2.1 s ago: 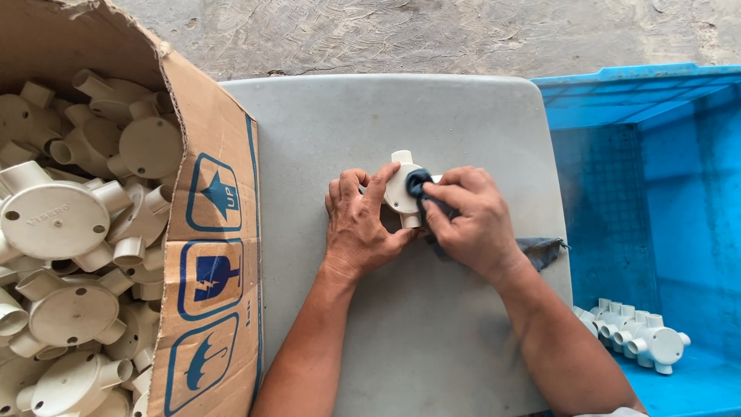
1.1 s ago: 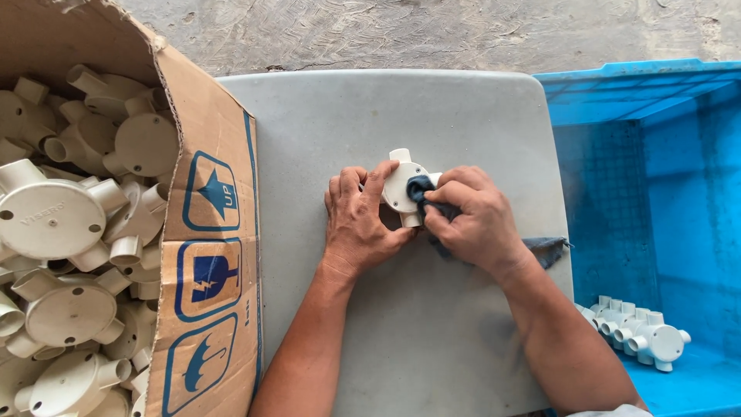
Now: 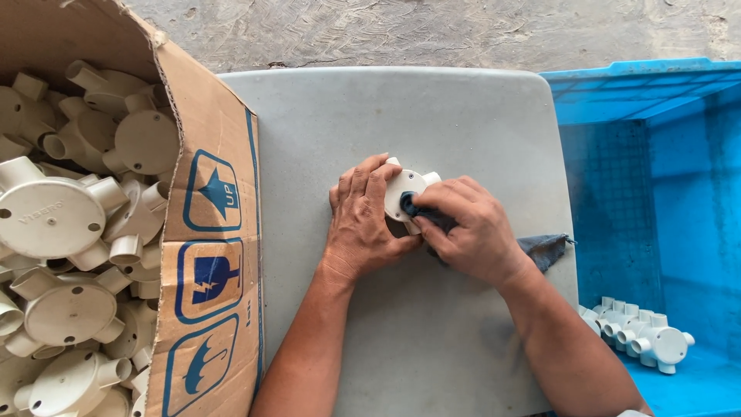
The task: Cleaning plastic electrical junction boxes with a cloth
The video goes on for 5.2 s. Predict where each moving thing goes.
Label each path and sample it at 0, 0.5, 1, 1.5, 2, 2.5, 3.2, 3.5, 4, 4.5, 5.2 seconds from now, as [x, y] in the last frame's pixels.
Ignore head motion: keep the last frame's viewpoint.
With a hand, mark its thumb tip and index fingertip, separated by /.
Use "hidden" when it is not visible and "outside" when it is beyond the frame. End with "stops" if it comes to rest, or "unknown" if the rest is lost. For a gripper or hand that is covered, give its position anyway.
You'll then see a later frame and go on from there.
dark blue cloth: [435, 217] [442, 211] [433, 232] [436, 229] [435, 211] [440, 219] [446, 211] [445, 213] [438, 223] [448, 211] [435, 226]
right hand: [418, 215]/[414, 204] [427, 203]/[427, 199] [417, 232]/[416, 230] [422, 221]/[416, 220] [419, 204]/[416, 196] [420, 210]/[416, 201] [423, 201]/[429, 196] [422, 204]/[431, 201] [411, 214]/[423, 217] [429, 200]/[435, 200] [411, 222]/[419, 219]

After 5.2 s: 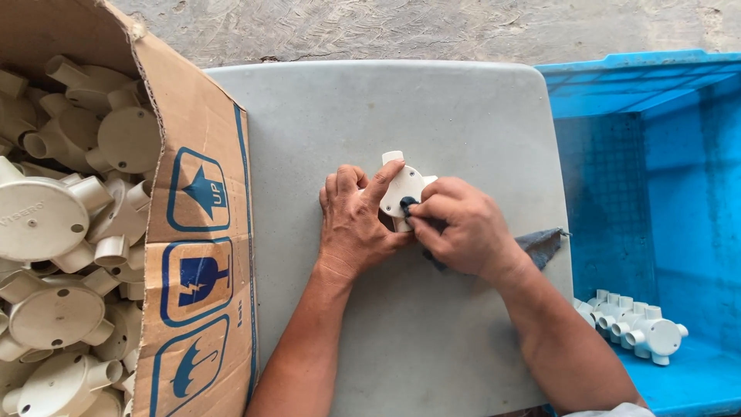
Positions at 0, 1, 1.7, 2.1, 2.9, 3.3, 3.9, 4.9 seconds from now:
dark blue cloth: [432, 222] [444, 206] [436, 219] [433, 224] [435, 212] [446, 217] [440, 221] [548, 241]
left hand: [425, 229]/[400, 163] [429, 235]/[401, 165] [424, 233]/[393, 167] [421, 236]/[398, 173] [424, 228]/[390, 168] [422, 231]/[392, 163] [422, 234]/[395, 162] [415, 246]/[400, 162]
right hand: [407, 218]/[415, 215] [419, 197]/[428, 192] [410, 211]/[420, 208] [409, 221]/[417, 219] [417, 208]/[420, 202] [428, 213]/[425, 209] [418, 226]/[418, 220] [418, 238]/[438, 243]

